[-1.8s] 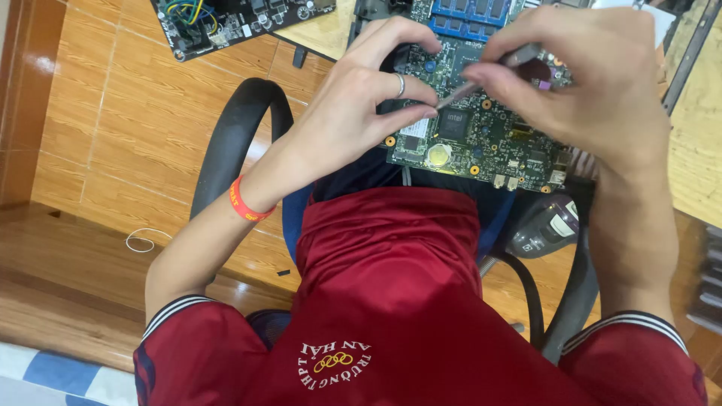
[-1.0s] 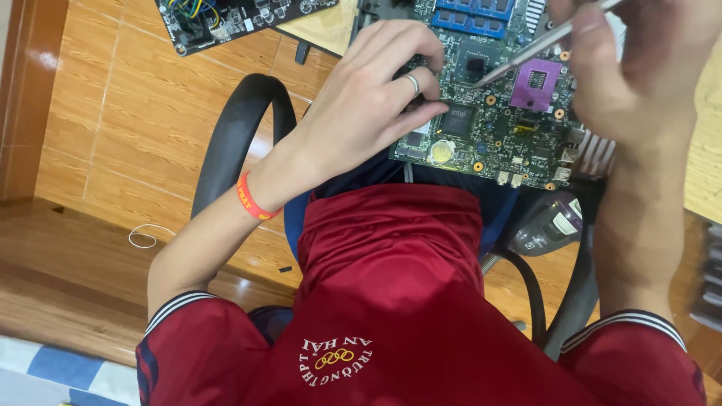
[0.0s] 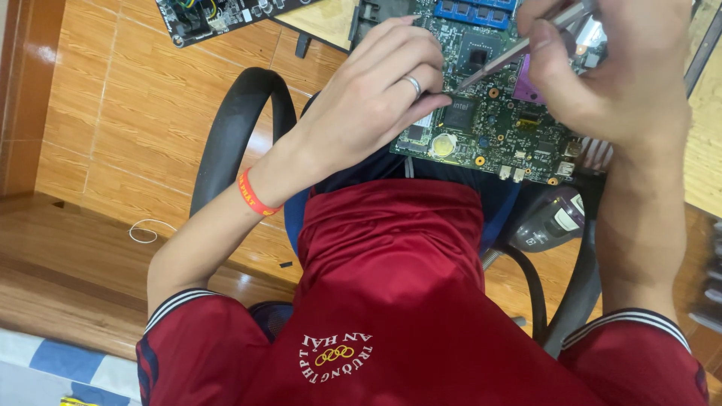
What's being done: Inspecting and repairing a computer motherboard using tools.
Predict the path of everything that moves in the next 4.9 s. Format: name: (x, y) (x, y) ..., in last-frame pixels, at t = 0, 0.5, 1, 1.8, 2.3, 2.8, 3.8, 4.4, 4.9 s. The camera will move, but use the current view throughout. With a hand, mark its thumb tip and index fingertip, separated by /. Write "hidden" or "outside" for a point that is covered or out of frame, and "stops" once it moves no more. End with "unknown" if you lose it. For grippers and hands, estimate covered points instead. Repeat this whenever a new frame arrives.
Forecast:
silver precision screwdriver: (523, 46) (510, 59) (523, 64) (469, 64) (462, 63) (456, 58) (442, 75) (438, 68) (449, 76)
left hand: (439, 107)/(427, 92) (351, 12)/outside unknown
right hand: (658, 31)/(655, 30) (539, 38)/(529, 30) (537, 52)/(510, 15) (465, 63)/(472, 55) (467, 55)/(466, 46) (458, 53)/(455, 50) (417, 82)/(430, 67) (433, 74)/(449, 45) (459, 78)/(456, 63)

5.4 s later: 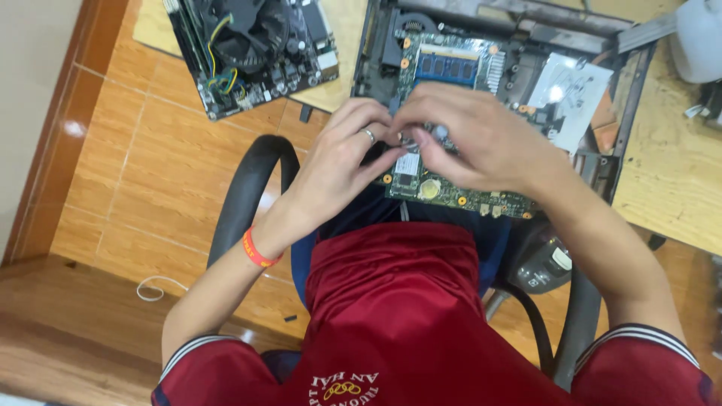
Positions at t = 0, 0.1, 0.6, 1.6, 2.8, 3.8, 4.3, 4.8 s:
silver precision screwdriver: (424, 139) (428, 143) (431, 130) (438, 137) (435, 137) (438, 132) (466, 118) (488, 111)
left hand: (400, 158)/(393, 140) (403, 158)/(398, 136) (405, 156)/(398, 139) (399, 158)/(393, 139) (380, 135)/(382, 119) (365, 134)/(359, 117) (301, 43)/(305, 39) (384, 65)/(383, 46)
right hand: (417, 137)/(403, 126) (424, 145)/(405, 130) (421, 125)/(415, 108) (439, 134)/(437, 132) (432, 133)/(428, 131) (427, 120)/(424, 128) (456, 98)/(449, 115) (477, 93)/(468, 105)

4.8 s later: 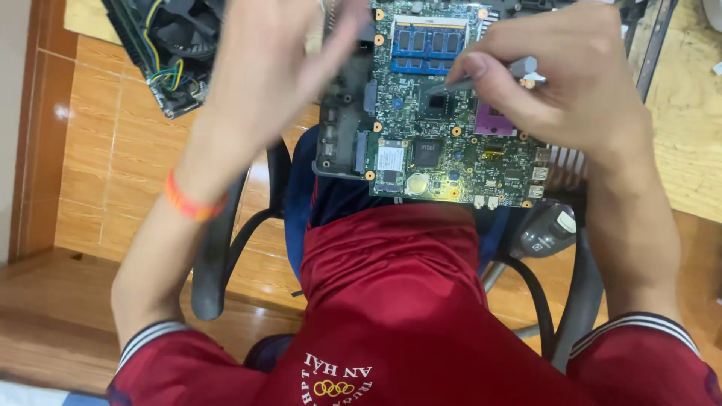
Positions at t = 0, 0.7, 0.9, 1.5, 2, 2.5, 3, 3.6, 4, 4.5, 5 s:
silver precision screwdriver: (483, 78) (476, 67) (474, 71) (481, 81) (451, 147) (437, 154) (438, 151) (432, 149) (436, 147) (442, 140) (428, 141)
small wireless card with white label: (390, 164) (385, 153) (389, 132) (380, 106) (383, 100) stops
left hand: (357, 27)/(353, 3) (388, 162)/(375, 129) (393, 135)/(379, 113) (400, 156)/(383, 135) (398, 196)/(395, 166) (394, 196)/(391, 164) (399, 190)/(387, 167) (397, 192)/(384, 177) (398, 185)/(384, 178) (401, 191)/(391, 169) (402, 192)/(389, 169)
right hand: (469, 56)/(459, 71) (466, 43)/(450, 68) (457, 51)/(439, 75) (463, 64)/(453, 76) (436, 180)/(442, 159) (410, 192)/(423, 163) (426, 179)/(435, 162) (408, 186)/(427, 162) (409, 182)/(431, 156) (439, 173)/(431, 149) (439, 179)/(427, 152)

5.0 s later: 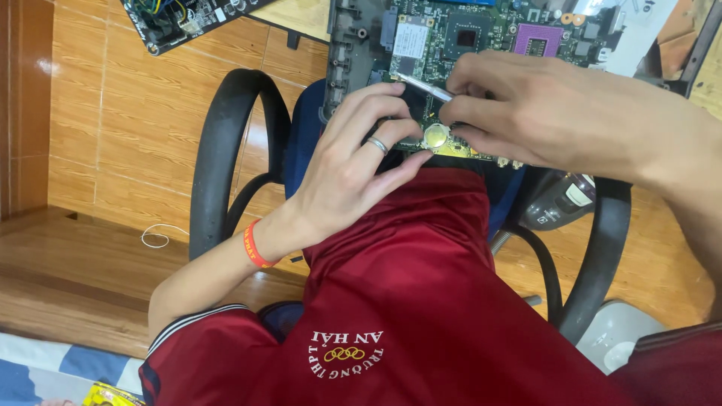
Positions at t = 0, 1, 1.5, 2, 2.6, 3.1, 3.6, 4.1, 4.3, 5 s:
silver precision screwdriver: (457, 101) (475, 102) (473, 105) (476, 102) (470, 99) (463, 106) (452, 99) (453, 103) (456, 104) (447, 102)
left hand: (424, 160)/(411, 132) (407, 156)/(432, 129) (401, 160)/(428, 127) (404, 159)/(435, 126) (403, 155)/(419, 133) (419, 149)/(413, 123) (419, 153)/(414, 123) (427, 147)/(414, 126) (421, 137)/(410, 123) (422, 152)/(412, 132)
right hand: (467, 145)/(455, 114) (480, 136)/(458, 119) (472, 142)/(453, 122) (473, 141)/(453, 118) (472, 138)/(458, 114) (448, 154)/(448, 117) (430, 156)/(436, 114) (427, 153)/(434, 115) (454, 146)/(446, 121) (471, 141)/(446, 114)

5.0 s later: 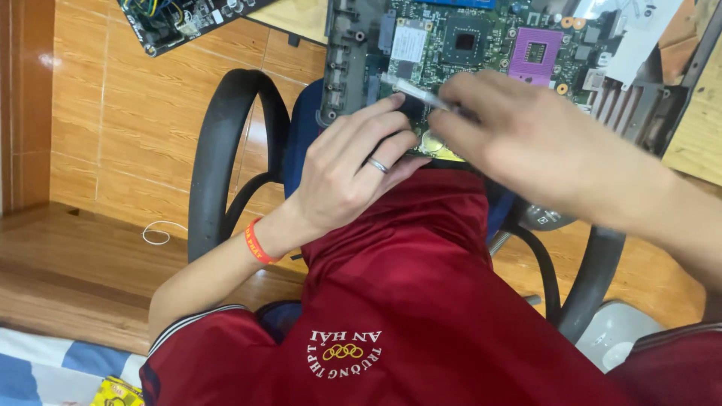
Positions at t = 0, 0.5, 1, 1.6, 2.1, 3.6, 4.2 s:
silver precision screwdriver: (446, 106) (496, 73) (499, 79) (494, 77) (488, 79) (580, 248) (574, 217)
green laptop motherboard: (484, 67) (484, 67) (484, 67) (484, 67) (484, 67) (535, 56) (531, 68)
left hand: (421, 156)/(411, 136) (436, 163)/(459, 116) (440, 166)/(452, 126) (435, 168)/(449, 120) (433, 168)/(435, 123) (468, 126)/(481, 92) (472, 144)/(477, 121)
right hand: (470, 145)/(445, 118) (496, 103)/(498, 88) (495, 107)/(498, 92) (496, 103)/(493, 90) (493, 107)/(487, 93) (577, 229)/(565, 213) (579, 228)/(564, 172)

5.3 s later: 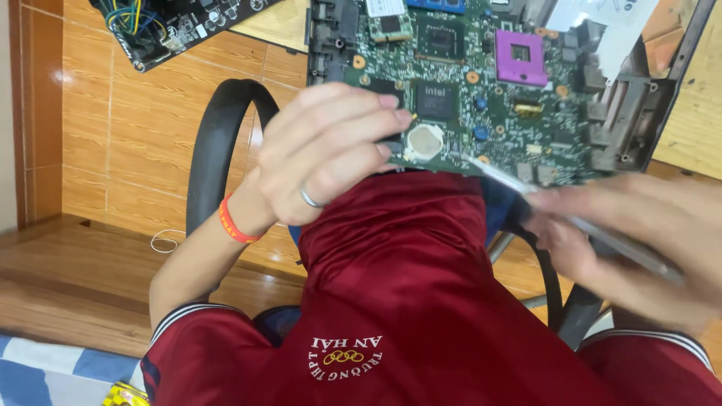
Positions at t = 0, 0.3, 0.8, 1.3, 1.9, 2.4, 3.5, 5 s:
silver precision screwdriver: (573, 220) (523, 168) (476, 178) (470, 164) (477, 148) (480, 151) (439, 188) (490, 151)
green laptop motherboard: (469, 70) (444, 73) (446, 68) (445, 68) (446, 68) (449, 65) (447, 63) (442, 59)
left hand: (399, 152)/(377, 130) (371, 154)/(358, 148) (371, 150)/(360, 151) (369, 151)/(358, 152) (371, 156)/(357, 153) (377, 154)/(372, 144) (379, 156)/(372, 140) (372, 153)/(392, 134)
right hand: (550, 233)/(537, 192) (492, 168)/(486, 141) (457, 179)/(442, 169) (461, 176)/(437, 165) (462, 157)/(442, 145) (454, 152)/(442, 140) (415, 182)/(416, 158) (470, 132)/(459, 144)

